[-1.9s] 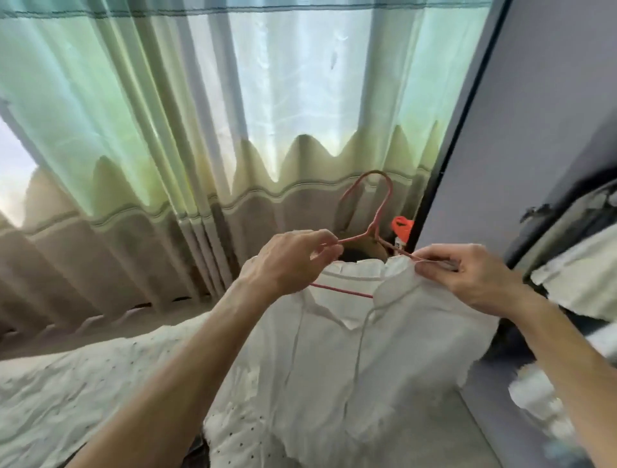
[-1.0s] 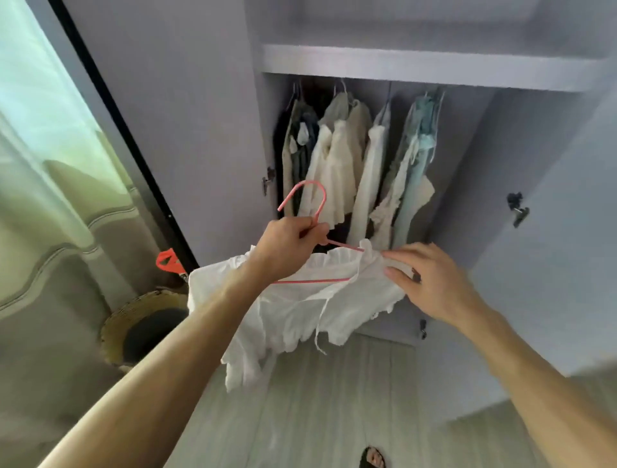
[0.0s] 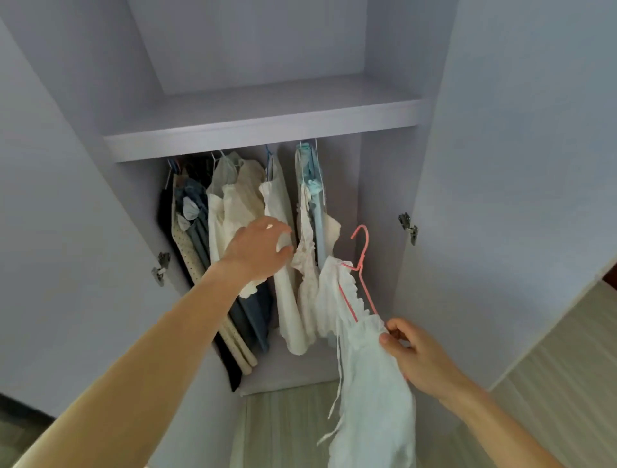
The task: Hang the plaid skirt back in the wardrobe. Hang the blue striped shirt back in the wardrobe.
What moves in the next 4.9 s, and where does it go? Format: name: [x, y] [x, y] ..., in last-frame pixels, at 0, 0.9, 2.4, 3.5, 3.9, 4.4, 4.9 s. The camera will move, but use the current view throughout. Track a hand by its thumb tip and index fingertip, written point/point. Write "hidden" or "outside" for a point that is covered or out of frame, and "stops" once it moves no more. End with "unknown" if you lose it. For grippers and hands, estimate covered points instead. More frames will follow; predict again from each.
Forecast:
white ruffled blouse on red hanger: [368, 376] [361, 255] [320, 241] [295, 226] [295, 226] hidden hidden
left hand: [289, 243]/[290, 225] [281, 143]/[270, 116] [277, 139]/[270, 114] [202, 328]/[197, 305] outside/[139, 460] outside unknown
right hand: [381, 336]/[385, 345] [360, 209]/[361, 214] [310, 179]/[311, 177] [285, 277]/[278, 268] [211, 394]/[199, 383] outside unknown

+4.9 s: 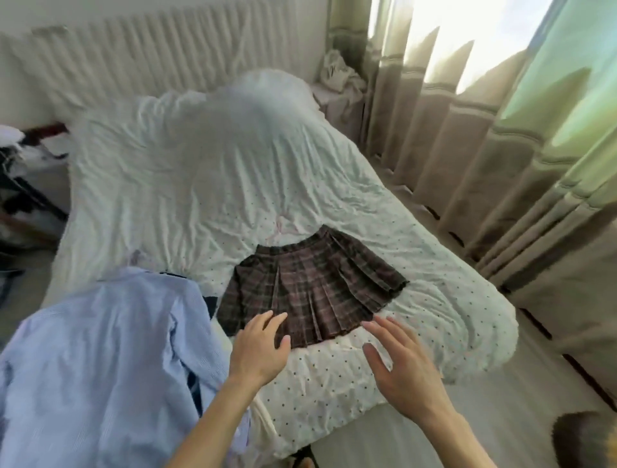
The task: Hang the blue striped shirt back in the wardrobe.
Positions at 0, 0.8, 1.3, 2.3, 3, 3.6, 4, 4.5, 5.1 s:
brown plaid pleated skirt on hanger: [310, 287] [310, 287] [310, 287] [309, 287] [333, 202] [411, 229] [559, 332] outside outside
left hand: [287, 332]/[283, 311] [264, 287]/[258, 278] [253, 239]/[246, 236] [266, 239]/[267, 238] [308, 192]/[307, 191] [377, 135]/[376, 97] outside outside unknown
right hand: [365, 346]/[362, 321] [324, 263]/[323, 253] [321, 234]/[326, 220] [320, 239]/[317, 226] [334, 157]/[335, 160] [525, 183]/[501, 166] outside outside unknown

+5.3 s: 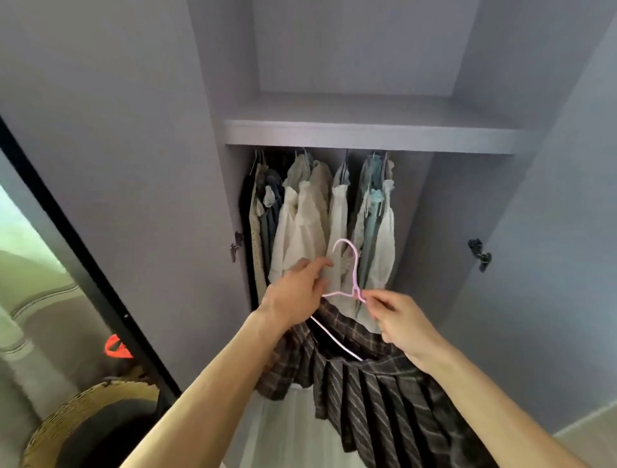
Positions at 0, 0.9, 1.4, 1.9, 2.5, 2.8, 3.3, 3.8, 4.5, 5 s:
brown plaid pleated skirt on hanger: [371, 396] [329, 289] [306, 287] [310, 260] [321, 242] [315, 235] [318, 247] stops
long white garment on blue hanger: [337, 227] [337, 227] [337, 227] [337, 227] [337, 227] [337, 227] [337, 227] [337, 227] [329, 260] [330, 257]
left hand: [326, 277]/[332, 263] [279, 143]/[274, 112] [284, 143]/[278, 119] [284, 137]/[275, 121] [280, 134]/[273, 117] [281, 136]/[275, 118] [280, 136]/[276, 116] [293, 137]/[277, 119] [322, 138]/[296, 117] [320, 139]/[295, 117]
right hand: [367, 298]/[353, 295] [339, 221]/[328, 216] [322, 222]/[318, 208] [321, 196]/[317, 189] [325, 170]/[321, 166] [322, 160]/[318, 158] [326, 184]/[330, 175] [343, 204]/[357, 189] [333, 207]/[333, 199] [376, 202]/[379, 197]

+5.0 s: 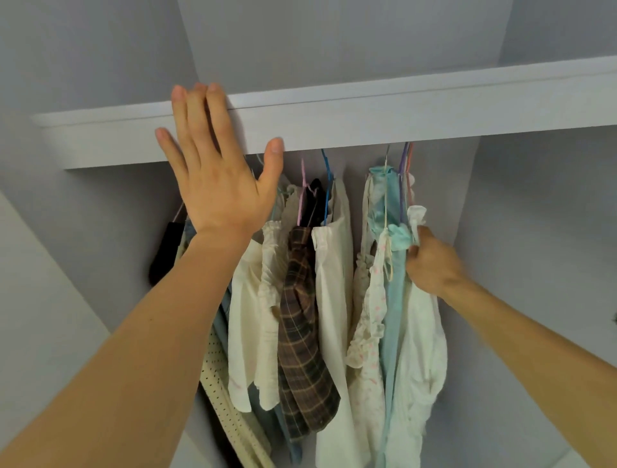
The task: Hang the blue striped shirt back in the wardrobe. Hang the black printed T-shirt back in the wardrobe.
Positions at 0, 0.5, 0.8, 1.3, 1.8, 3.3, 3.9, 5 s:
white ruffled blouse on red hanger: [422, 347] [380, 339] [376, 344] [374, 359] stops
left hand: [267, 133]/[202, 88] [269, 135]/[203, 90] [267, 139]/[208, 90] [258, 315]/[240, 238] outside unknown
right hand: [407, 249]/[409, 236] [358, 249]/[357, 235] [370, 269]/[370, 248] [509, 459]/[471, 409] outside unknown

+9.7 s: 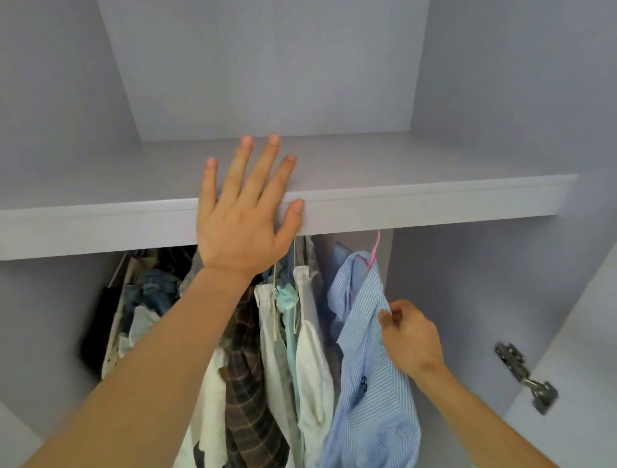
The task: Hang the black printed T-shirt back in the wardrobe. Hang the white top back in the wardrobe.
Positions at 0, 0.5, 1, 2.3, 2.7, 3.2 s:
blue striped shirt on pink hanger: [371, 386] [361, 365] [342, 348] outside hidden hidden
left hand: [292, 195]/[282, 152] [292, 198]/[278, 154] [292, 199]/[275, 155] outside unknown
right hand: [385, 311]/[386, 322] [365, 283]/[367, 286] [337, 264]/[333, 261] unknown

